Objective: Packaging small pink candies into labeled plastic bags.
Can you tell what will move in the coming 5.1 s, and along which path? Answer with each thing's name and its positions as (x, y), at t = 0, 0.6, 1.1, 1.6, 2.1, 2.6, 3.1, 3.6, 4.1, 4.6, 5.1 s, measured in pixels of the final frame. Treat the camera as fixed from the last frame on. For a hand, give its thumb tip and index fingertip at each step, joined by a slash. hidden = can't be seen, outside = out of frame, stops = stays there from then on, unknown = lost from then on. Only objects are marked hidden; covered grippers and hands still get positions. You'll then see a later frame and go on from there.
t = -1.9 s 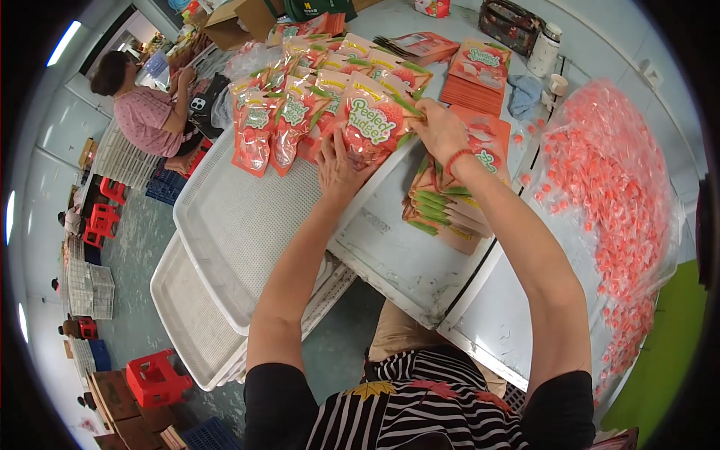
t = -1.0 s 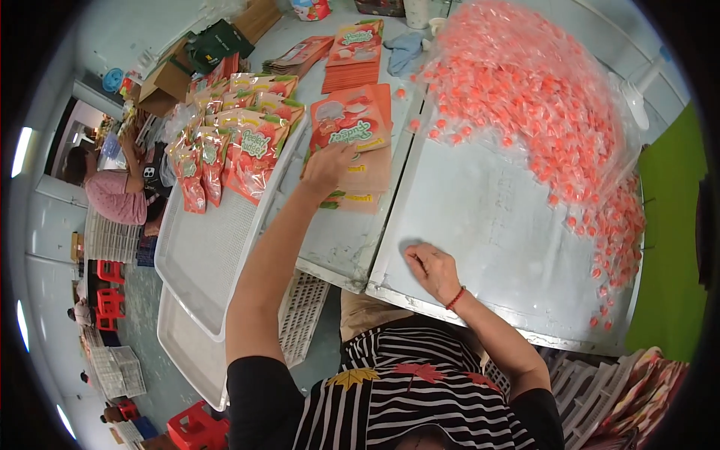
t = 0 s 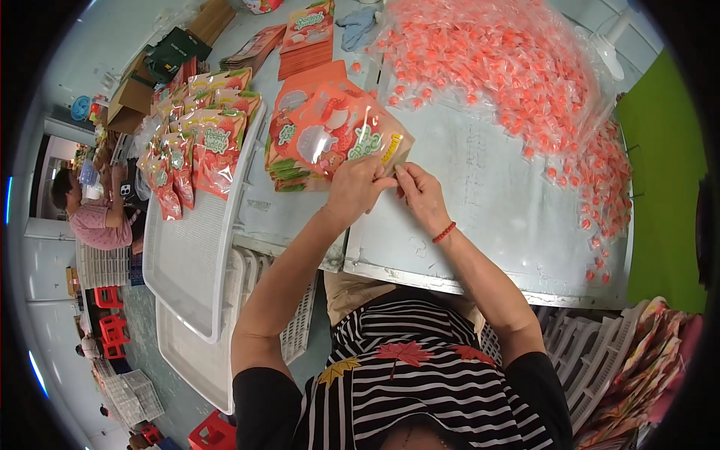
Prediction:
pink Peeled Fudge pouch: (353, 135) (389, 154) (397, 158) (446, 187) (417, 215) (394, 211) (354, 220) (329, 217) (323, 210) (312, 212) (310, 215)
handful of wrapped pink candies: hidden hidden hidden hidden hidden (522, 125) (468, 181) (468, 193) (413, 208) (431, 204) (431, 204)
handful of wrapped pink candies: hidden hidden hidden hidden hidden hidden hidden hidden hidden (505, 125) (472, 164)
left hand: (392, 181)/(373, 177) (427, 184)/(429, 174) (430, 187)/(432, 172) (480, 238)/(488, 208) (443, 250)/(464, 199) (415, 241)/(397, 179) (378, 241)/(338, 188) (350, 238)/(303, 191) (343, 234)/(293, 188) (331, 233)/(283, 188) (330, 234)/(283, 190)
right hand: (398, 172)/(393, 177) (430, 173)/(435, 175) (435, 196)/(440, 192) (463, 176)/(445, 167) (440, 200)/(421, 196) (494, 125)/(506, 110) (464, 199)/(466, 176) (508, 183)/(515, 164) (382, 213)/(396, 187) (484, 127)/(493, 111) (549, 143)/(536, 134)

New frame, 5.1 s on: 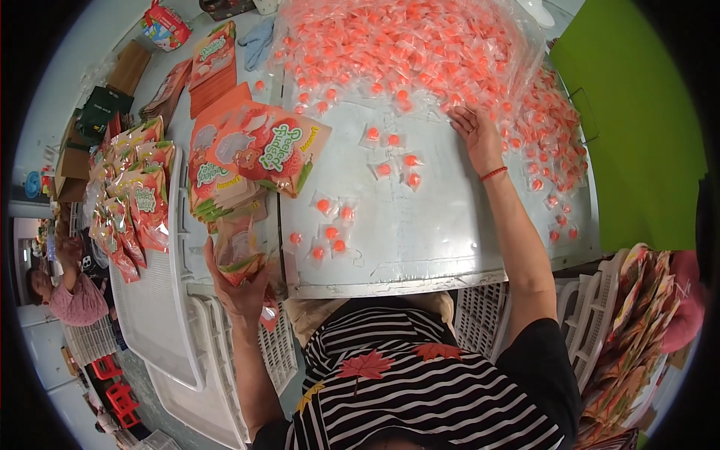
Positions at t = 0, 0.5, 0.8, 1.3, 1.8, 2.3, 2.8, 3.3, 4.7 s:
pink Peeled Fudge pouch: (240, 254) (240, 253) (240, 259) (243, 260) (240, 261) (242, 262) (240, 259) (243, 263) (265, 229)
handful of wrapped pink candies: (395, 157) (395, 157) (394, 154) (393, 155) (341, 209) (344, 211) (344, 211) (344, 211) hidden
handful of wrapped pink candies: hidden hidden hidden hidden hidden (387, 113) (385, 141) (356, 170) hidden
left hand: (266, 265)/(208, 237) (268, 266)/(210, 238) (268, 271)/(209, 245) (273, 271)/(214, 243) (269, 271)/(212, 244) (270, 272)/(211, 246) (269, 270)/(210, 242) (272, 272)/(212, 245) (308, 231)/(270, 192)
right hand: (479, 109)/(462, 104) (412, 120)/(410, 108) (395, 127)/(395, 112) (379, 143)/(376, 124) (332, 188)/(328, 164) (372, 127)/(374, 108) (445, 90)/(430, 91) (347, 159)/(346, 150) (338, 193)/(326, 180)

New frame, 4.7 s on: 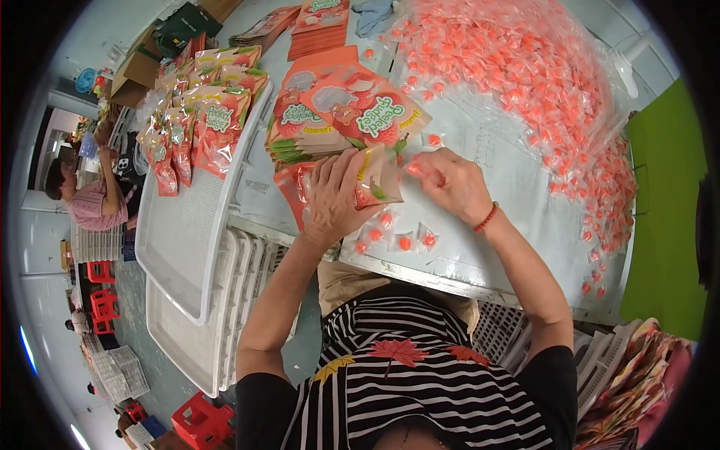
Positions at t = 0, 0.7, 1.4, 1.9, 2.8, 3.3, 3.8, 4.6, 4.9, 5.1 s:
pink Peeled Fudge pouch: (343, 186) (366, 180) (363, 182) (291, 165) (314, 188) (317, 191) (314, 187) (352, 180) (359, 172) (355, 176)
pink Peeled Fudge pouch: (369, 110) (369, 110) (369, 110) (369, 110) (369, 110) (359, 96) (357, 88) stops
handful of wrapped pink candies: hidden hidden hidden hidden hidden (415, 198) (431, 194) (436, 136) (414, 131) (403, 153)
left hand: (382, 203)/(364, 152) (407, 203)/(382, 141) (407, 200)/(378, 141) (333, 182)/(262, 142) (345, 206)/(283, 163) (348, 208)/(289, 164) (346, 205)/(290, 163) (394, 193)/(352, 145) (400, 185)/(360, 142) (397, 183)/(360, 143)
right hand: (424, 178)/(418, 161) (406, 135)/(407, 135) (404, 128)/(398, 157) (359, 233)/(366, 194) (393, 181)/(398, 159) (389, 156)/(393, 134) (411, 192)/(412, 161) (438, 109)/(430, 115) (416, 116)/(405, 121) (404, 150)/(397, 153)

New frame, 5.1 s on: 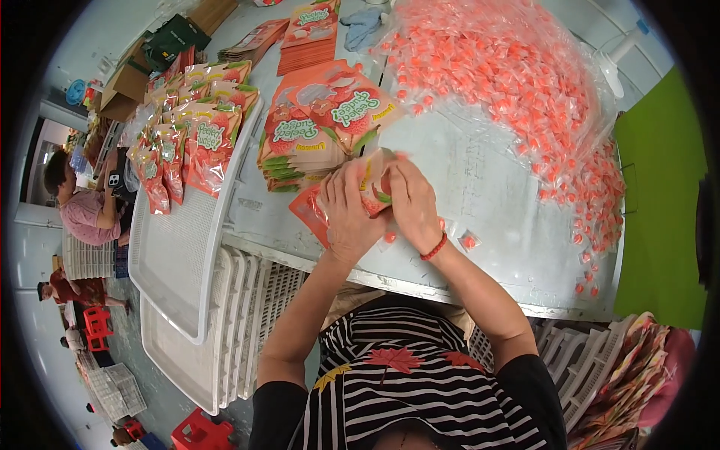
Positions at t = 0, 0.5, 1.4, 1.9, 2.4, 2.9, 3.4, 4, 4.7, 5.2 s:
pink Peeled Fudge pouch: (349, 193) (367, 204) (314, 211) (308, 215) (335, 191) (345, 186) (381, 197) (356, 202) (356, 221) (370, 228)
handful of wrapped pink candies: hidden hidden (405, 214) (391, 206) (402, 193) (384, 168) hidden hidden hidden hidden
left hand: (390, 198)/(354, 161) (407, 227)/(383, 169) (344, 228)/(295, 182) (338, 233)/(282, 190) (373, 211)/(318, 162) (392, 200)/(346, 156) (363, 180)/(332, 129) (342, 159)/(349, 177) (342, 188)/(349, 178) (352, 193)/(360, 188)
right hand: (397, 167)/(390, 169) (418, 177)/(421, 162) (433, 253)/(465, 208) (366, 229)/(381, 184) (393, 184)/(397, 185) (386, 150)/(385, 153) (371, 189)/(381, 170) (394, 216)/(408, 199) (383, 198)/(395, 179) (379, 212)/(399, 205)

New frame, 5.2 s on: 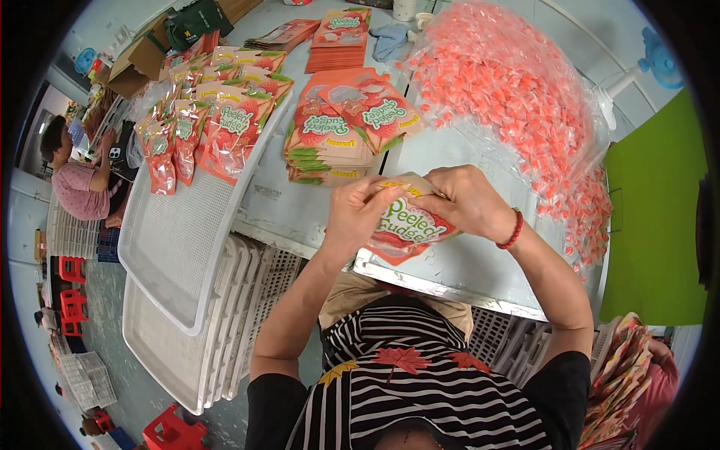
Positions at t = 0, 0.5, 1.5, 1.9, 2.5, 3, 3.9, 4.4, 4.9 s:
pink Peeled Fudge pouch: (405, 220) (399, 228) (368, 216) (353, 221) (351, 226) (354, 229) (176, 158) (205, 141) (202, 148)
left hand: (393, 186)/(398, 183) (388, 189)/(387, 196) (340, 175)/(342, 190) (327, 181)/(333, 195) (335, 187)/(335, 201) (344, 192)/(348, 197) (203, 168)/(180, 166) (223, 151)/(195, 149) (335, 147)/(338, 125)
right hand: (416, 206)/(432, 202) (413, 215)/(429, 209) (413, 219)/(428, 214) (402, 226)/(417, 219) (392, 222)/(407, 218) (380, 218)/(396, 213) (330, 176)/(323, 183) (395, 241)/(391, 243) (405, 244)/(400, 247)

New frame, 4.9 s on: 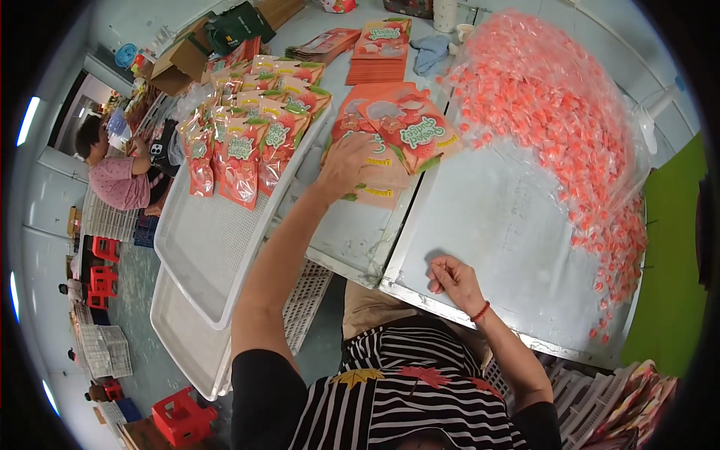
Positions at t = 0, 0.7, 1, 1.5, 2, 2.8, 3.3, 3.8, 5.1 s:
pink Peeled Fudge pouch: (414, 128) (416, 123) (459, 187) (451, 213) (467, 213) (459, 258) (421, 244) (404, 252) (378, 255)
handful of wrapped pink candies: hidden hidden hidden hidden hidden hidden hidden (536, 209) (494, 218)
left hand: (371, 165)/(375, 143) (428, 154)/(432, 145) (456, 218)/(454, 211) (457, 233)/(447, 231) (470, 255)/(484, 236) (481, 319)/(516, 264) (444, 258)/(455, 223) (416, 265)/(420, 220) (395, 263)/(379, 221)
right hand: (434, 268)/(430, 269) (425, 275)/(421, 272) (453, 255)/(450, 247) (487, 245)/(482, 255) (480, 256)/(473, 257) (489, 243)/(469, 228) (535, 221)/(532, 214) (519, 212)/(528, 200) (518, 245)/(524, 227)

